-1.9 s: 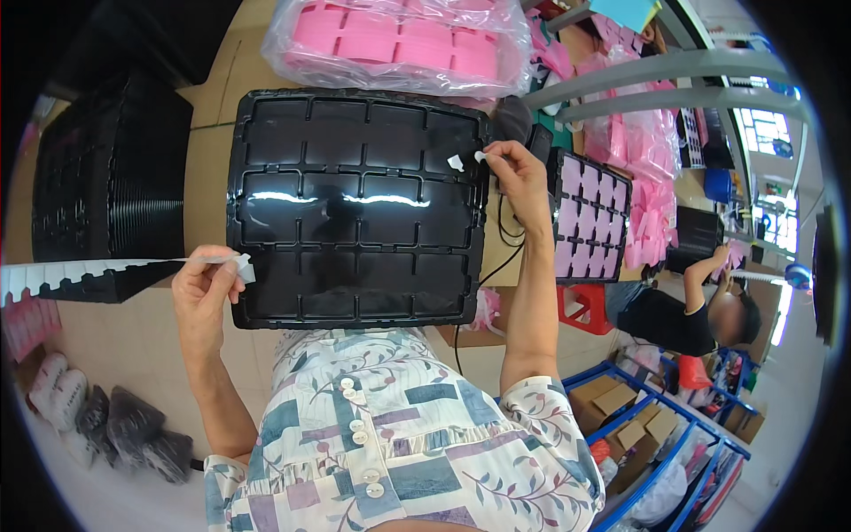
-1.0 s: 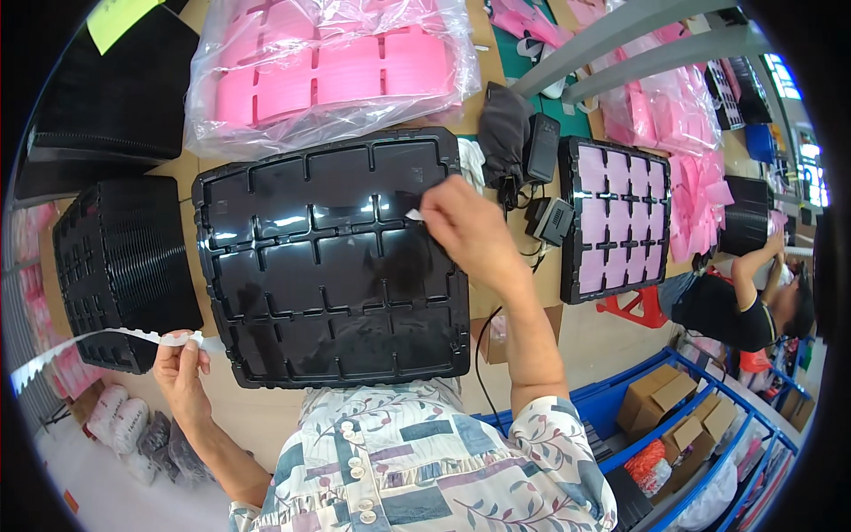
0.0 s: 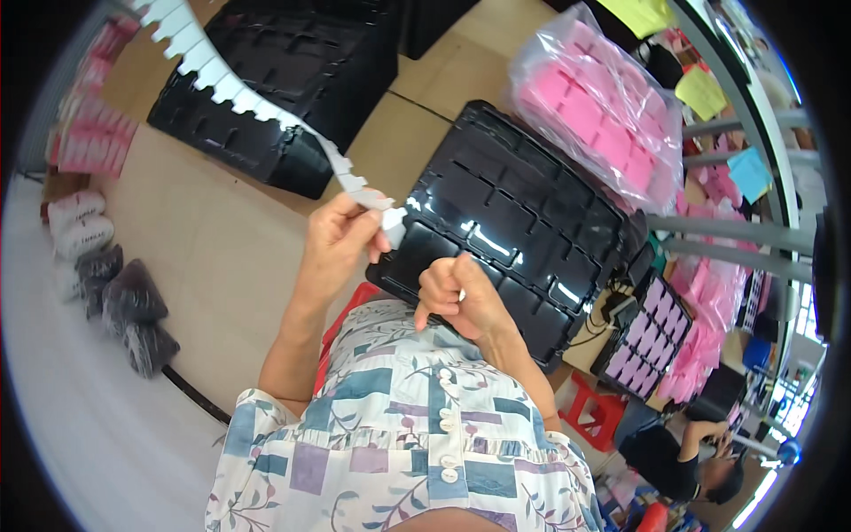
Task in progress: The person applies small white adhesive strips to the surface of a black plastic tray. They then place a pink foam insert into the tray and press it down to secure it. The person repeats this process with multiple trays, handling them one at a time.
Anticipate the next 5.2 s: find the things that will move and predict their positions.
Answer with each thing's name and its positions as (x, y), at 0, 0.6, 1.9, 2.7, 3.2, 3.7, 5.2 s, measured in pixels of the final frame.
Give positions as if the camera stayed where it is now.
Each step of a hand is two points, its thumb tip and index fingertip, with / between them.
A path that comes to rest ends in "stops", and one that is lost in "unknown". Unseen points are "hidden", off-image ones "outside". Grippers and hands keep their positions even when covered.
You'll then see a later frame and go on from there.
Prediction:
long white strip of adhesive tabs: (273, 113) (329, 105) (238, 161) (243, 159) (161, 87) stops
pink foam insert: (594, 113) (594, 113) (594, 113) (594, 113) (594, 113) (594, 113) (609, 101)
small white adhesive tab: hidden (422, 261) (538, 328) hidden hidden hidden hidden
left hand: (376, 214)/(385, 202) (411, 258)/(418, 244) (352, 268)/(360, 268) (350, 260)/(358, 258) (267, 266)/(237, 239) (578, 113)/(574, 106) (589, 67)/(587, 65)
right hand: (467, 248)/(460, 294) (433, 263)/(438, 260) (548, 324)/(551, 322) (534, 336)/(544, 340) (563, 378)/(562, 380) (597, 358)/(592, 363) (666, 137)/(664, 136)

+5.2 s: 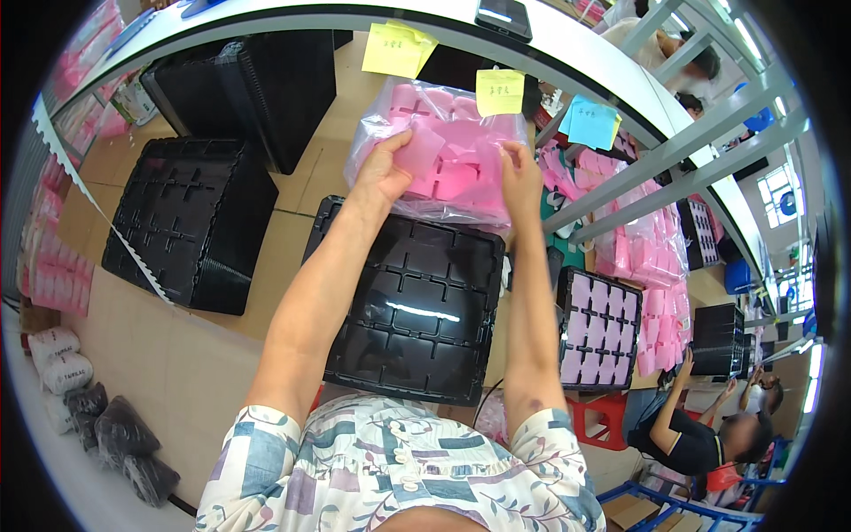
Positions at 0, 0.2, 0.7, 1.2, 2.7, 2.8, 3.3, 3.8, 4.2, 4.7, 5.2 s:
pink foam insert: (445, 146) (445, 164) (406, 252) (402, 285) (400, 302) stops
left hand: (408, 128)/(413, 125) (382, 145)/(395, 141) (330, 282)/(333, 253) (321, 321)/(310, 288) (310, 331)/(300, 299) (312, 330)/(301, 298) (311, 330)/(302, 298) (310, 330)/(305, 304) (309, 330)/(304, 307) (310, 335)/(310, 326) (346, 383)/(332, 338)
right hand: (502, 149)/(503, 149) (390, 223)/(384, 217) (542, 297)/(494, 276) (473, 355)/(478, 352) (474, 377)/(479, 370) (475, 377)/(480, 370) (476, 377)/(478, 371) (475, 376)/(476, 371) (476, 376)/(477, 373) (475, 378)/(475, 372) (444, 407)/(459, 373)

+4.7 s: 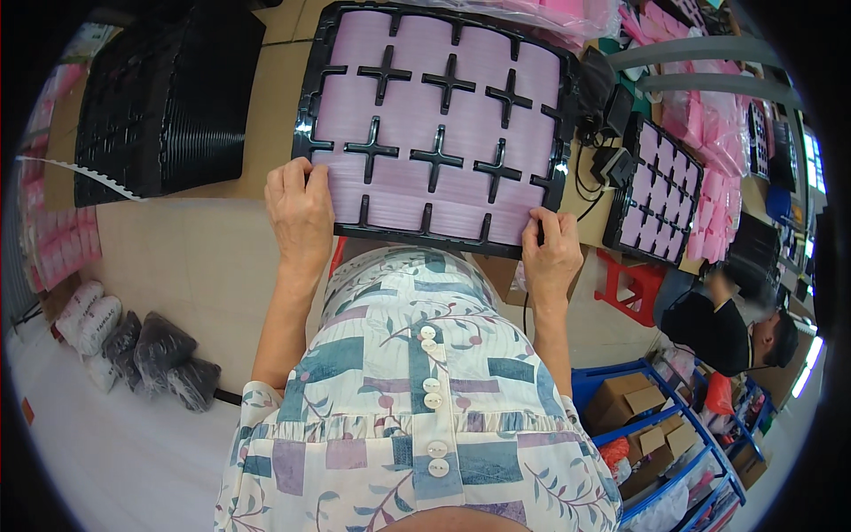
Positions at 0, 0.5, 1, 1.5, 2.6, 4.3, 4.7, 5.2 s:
black plastic tray: (443, 121) (443, 121) (443, 121) (443, 121) (443, 121) (478, 138) (652, 225) (652, 199)
pink foam insert: (443, 121) (442, 119) (442, 119) (442, 119) (442, 119) (478, 138) (652, 225) (652, 198)
left hand: (321, 181)/(319, 170) (375, 237)/(351, 180) (405, 254)/(408, 200) (399, 86)/(373, 37) (374, 68)/(361, 39) (318, 201)/(301, 168) (604, 239)/(619, 192) (603, 223)/(613, 189)
right hand: (536, 224)/(537, 216) (498, 260)/(516, 216) (503, 263)/(514, 222) (522, 111)/(541, 77) (544, 104)/(553, 79) (576, 248)/(596, 228) (663, 289)/(672, 280) (675, 242)/(680, 234)

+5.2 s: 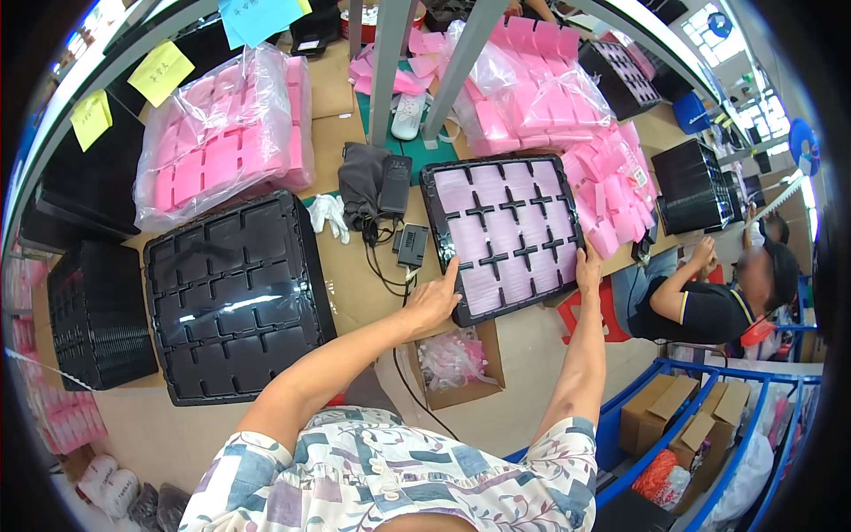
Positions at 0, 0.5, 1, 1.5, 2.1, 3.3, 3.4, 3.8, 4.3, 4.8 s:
long white strip of adhesive tabs: (51, 368) (57, 367) (64, 365) (82, 344) (90, 346) (98, 365) (98, 363) (102, 356) stops
black plastic tray: (513, 233) (494, 236) stops
pink foam insert: (513, 233) (495, 236) stops
small white adhesive tab: hidden hidden hidden hidden (142, 369) (197, 375) stops
left hand: (457, 298)/(453, 257) (429, 334)/(432, 293) (91, 381)/(85, 369) (107, 357)/(107, 349) (131, 363)/(134, 358) (136, 378)/(136, 372) (135, 376)/(136, 369) stops
right hand: (582, 250)/(585, 238) (572, 235)/(578, 224) (231, 358)/(224, 359) (155, 383)/(149, 367) (144, 364)/(148, 356) (199, 365)/(202, 360) (201, 365)/(203, 361) (208, 373)/(204, 371) (204, 370)/(203, 368) (199, 368)/(202, 363)

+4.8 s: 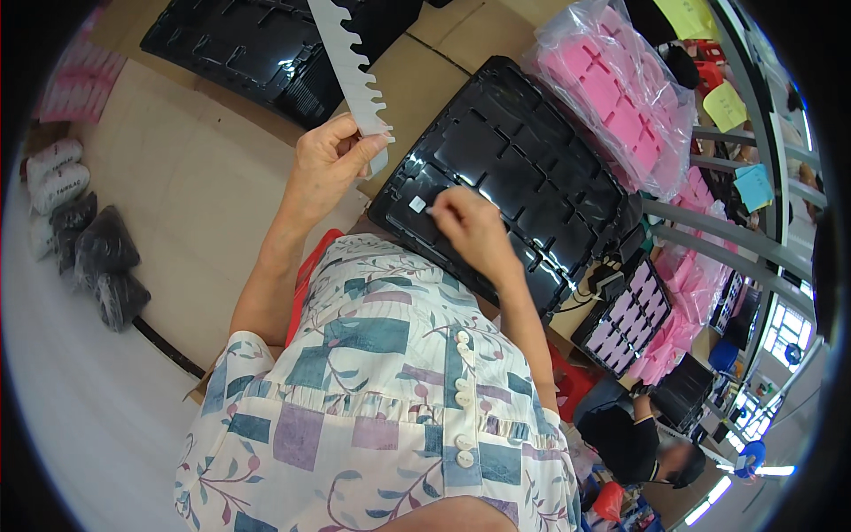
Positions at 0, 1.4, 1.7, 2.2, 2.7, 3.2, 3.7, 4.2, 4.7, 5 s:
long white strip of adhesive tabs: (351, 73) (344, 82) (342, 82) (339, 92) stops
left hand: (383, 142)/(387, 134) (369, 138)/(372, 132) (369, 135)/(372, 129) (359, 135)/(361, 127) (353, 133)/(357, 128) stops
right hand: (442, 208)/(447, 206) (425, 205)/(431, 202) (425, 207)/(428, 202) (428, 211)/(425, 202) (427, 210)/(429, 201) (426, 210)/(426, 203) (430, 214)/(425, 203) (431, 214)/(425, 201) (428, 206)/(433, 198) (425, 202)/(431, 198)

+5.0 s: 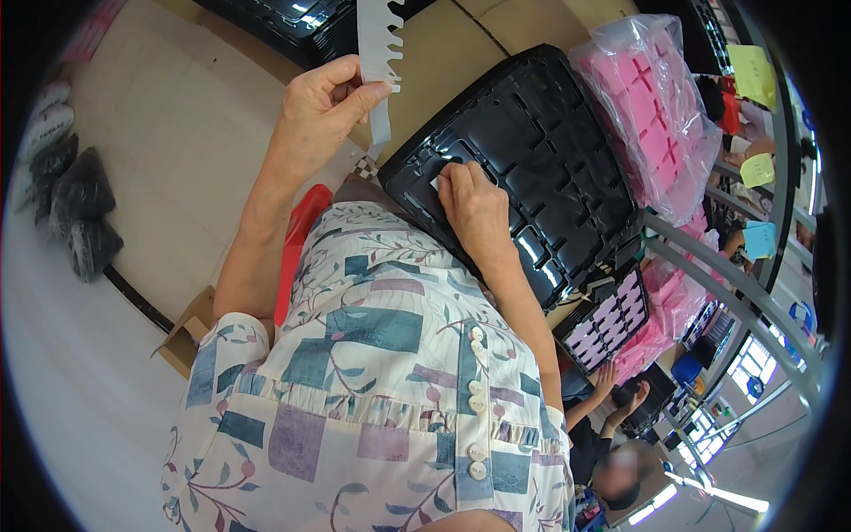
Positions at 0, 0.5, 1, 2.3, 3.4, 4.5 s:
long white strip of adhesive tabs: (376, 51) (362, 49) (368, 50) (423, 22) (433, 12) outside
small white adhesive tab: (435, 182) (449, 201) hidden hidden hidden hidden
small white adhesive tab: hidden hidden hidden hidden (470, 128) (547, 101)
left hand: (387, 89)/(389, 81) (373, 88)/(377, 78) (382, 95)/(385, 86) (420, 116)/(432, 99) (463, 120)/(461, 103) (422, 105)/(418, 93)
right hand: (443, 180)/(451, 177) (462, 207)/(467, 209) (459, 184)/(467, 186) (466, 122)/(449, 116) (476, 139)/(480, 132) (558, 105)/(559, 106)

